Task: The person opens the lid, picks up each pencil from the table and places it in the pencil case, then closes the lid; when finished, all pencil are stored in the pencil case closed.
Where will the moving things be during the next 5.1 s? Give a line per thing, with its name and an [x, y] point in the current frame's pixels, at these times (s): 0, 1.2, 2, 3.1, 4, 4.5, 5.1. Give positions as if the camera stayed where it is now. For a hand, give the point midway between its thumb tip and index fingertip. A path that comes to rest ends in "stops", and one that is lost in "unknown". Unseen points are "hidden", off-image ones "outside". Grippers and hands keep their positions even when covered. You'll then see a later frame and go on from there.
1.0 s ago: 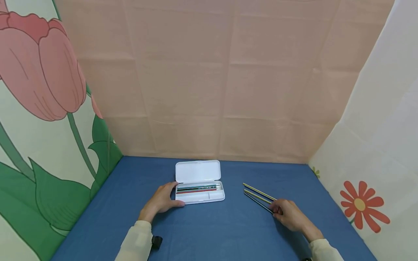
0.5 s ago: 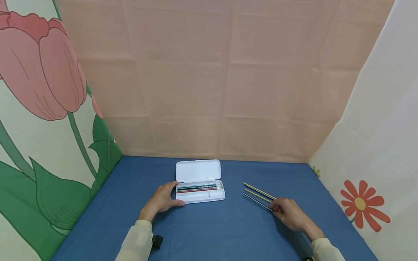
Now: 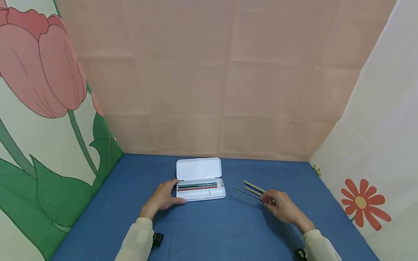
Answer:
dark green pencil: [251, 196] [208, 186] [198, 185] stops
right hand: [259, 202] [221, 187] [209, 185] [204, 186] [205, 185] [207, 184] [215, 186]

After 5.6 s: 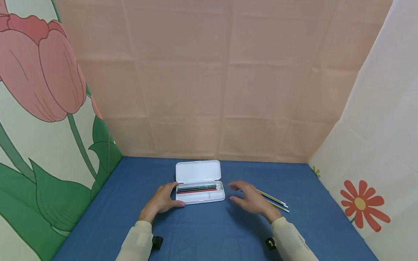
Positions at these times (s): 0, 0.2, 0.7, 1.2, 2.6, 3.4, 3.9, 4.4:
yellow pencil: [270, 202] [270, 202] [270, 202] [270, 202] [264, 205] [256, 198] [250, 195] [241, 191]
right hand: [227, 192] [234, 194] [254, 198] [265, 202] [270, 211] [263, 203] [256, 199] [248, 195]

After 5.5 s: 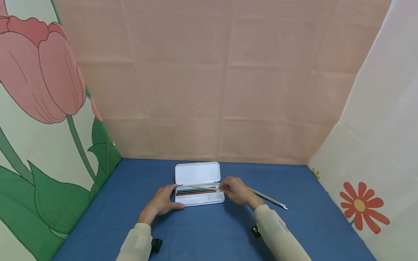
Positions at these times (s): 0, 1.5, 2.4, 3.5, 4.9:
yellow pencil: [208, 188] [197, 189] stops
right hand: [219, 190] [205, 188] [205, 188] [222, 189] [266, 203]

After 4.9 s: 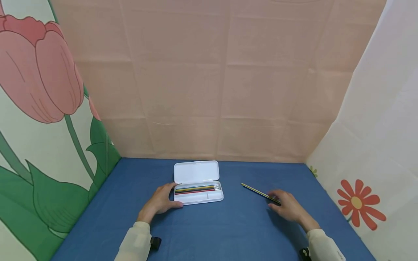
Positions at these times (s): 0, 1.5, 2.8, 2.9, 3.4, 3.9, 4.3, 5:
dark blue pencil: [263, 196] [254, 196] [220, 190] [217, 190] [205, 185] [197, 185] stops
right hand: [264, 201] [261, 203] [230, 193] [227, 192] [214, 186] [206, 185] [204, 185] [202, 185]

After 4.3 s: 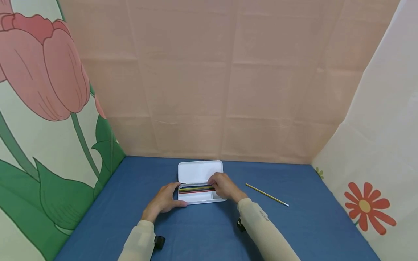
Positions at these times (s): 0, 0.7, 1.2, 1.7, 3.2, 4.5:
right hand: [208, 185] [206, 185] [206, 185] [206, 186] [245, 189] [275, 202]

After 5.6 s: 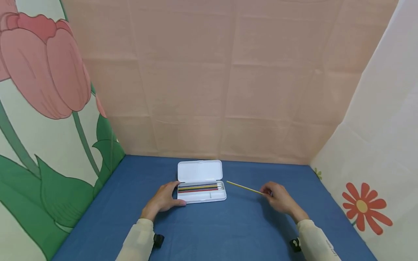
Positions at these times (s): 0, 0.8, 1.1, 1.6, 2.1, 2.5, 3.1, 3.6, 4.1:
yellow pencil: [248, 188] [221, 187] [215, 187] [205, 184] [199, 182] stops
right hand: [259, 194] [234, 190] [228, 188] [219, 185] [213, 183] [212, 183] [210, 184] [211, 182] [220, 174]

